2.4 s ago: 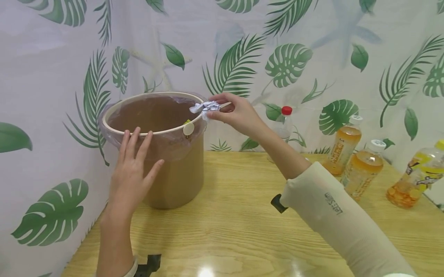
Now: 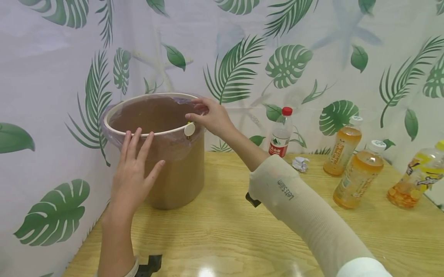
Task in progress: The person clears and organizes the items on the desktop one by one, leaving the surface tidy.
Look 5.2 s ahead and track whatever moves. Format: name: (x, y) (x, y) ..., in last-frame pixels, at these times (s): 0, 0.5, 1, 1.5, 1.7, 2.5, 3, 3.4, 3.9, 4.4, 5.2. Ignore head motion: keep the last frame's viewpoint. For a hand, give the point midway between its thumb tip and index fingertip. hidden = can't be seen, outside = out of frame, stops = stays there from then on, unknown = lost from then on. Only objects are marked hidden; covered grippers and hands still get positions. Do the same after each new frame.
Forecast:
crumpled white paper ball: (300, 164) (300, 164) (300, 164) (300, 164) (300, 164) (300, 164) (300, 162) (298, 164) (298, 159) (296, 156) (282, 151)
right hand: (199, 112) (207, 110) (248, 115) (285, 123) (294, 128) (302, 148) (300, 158) (300, 159) (300, 156) (300, 152) (286, 147)

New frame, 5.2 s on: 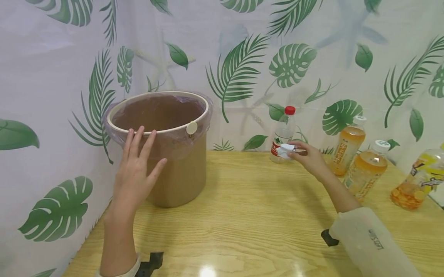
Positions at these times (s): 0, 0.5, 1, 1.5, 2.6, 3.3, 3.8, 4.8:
crumpled white paper ball: (285, 151) (276, 147) (265, 140) (254, 129) (225, 110) (203, 101) (191, 102) (187, 110)
right hand: (289, 147) (280, 144) (270, 138) (261, 129) (235, 111) (216, 102) (204, 103) (201, 110)

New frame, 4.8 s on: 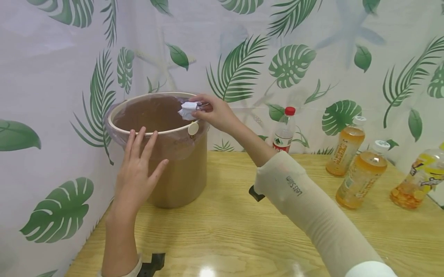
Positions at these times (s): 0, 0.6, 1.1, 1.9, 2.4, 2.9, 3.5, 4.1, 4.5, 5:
right hand: (201, 110) (201, 111) (200, 110) (224, 115) (282, 129) (359, 136) (386, 158) (370, 164) (368, 163) (367, 162)

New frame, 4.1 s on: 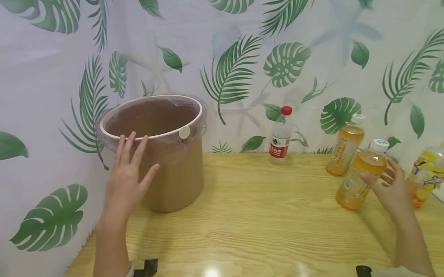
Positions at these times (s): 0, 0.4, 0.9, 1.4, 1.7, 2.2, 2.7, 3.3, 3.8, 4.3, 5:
orange drink bottle with white cap: (361, 175) (363, 175) (362, 175) (354, 168) (342, 164) (319, 166) (308, 163) (287, 140) (266, 119) (252, 96) (222, 80)
right hand: (370, 163) (367, 162) (366, 161) (362, 156) (351, 154) (328, 154) (321, 151) (306, 129) (288, 109) (279, 88) (255, 78)

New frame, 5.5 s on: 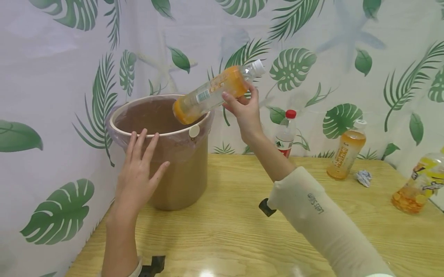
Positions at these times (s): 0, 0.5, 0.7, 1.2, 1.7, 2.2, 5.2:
orange drink bottle with white cap: (214, 92) (208, 98) (204, 100) (195, 104) hidden hidden hidden
right hand: (240, 91) (233, 96) (228, 97) (218, 102) (215, 105) (227, 106) unknown

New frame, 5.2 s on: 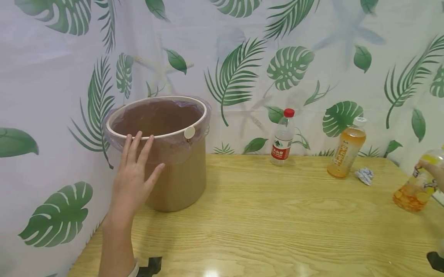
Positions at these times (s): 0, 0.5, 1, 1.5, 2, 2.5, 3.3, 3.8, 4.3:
clear bottle with yellow cap and label: hidden hidden (405, 172) (382, 168) (358, 163) (333, 157) (309, 153) (297, 149) (285, 141)

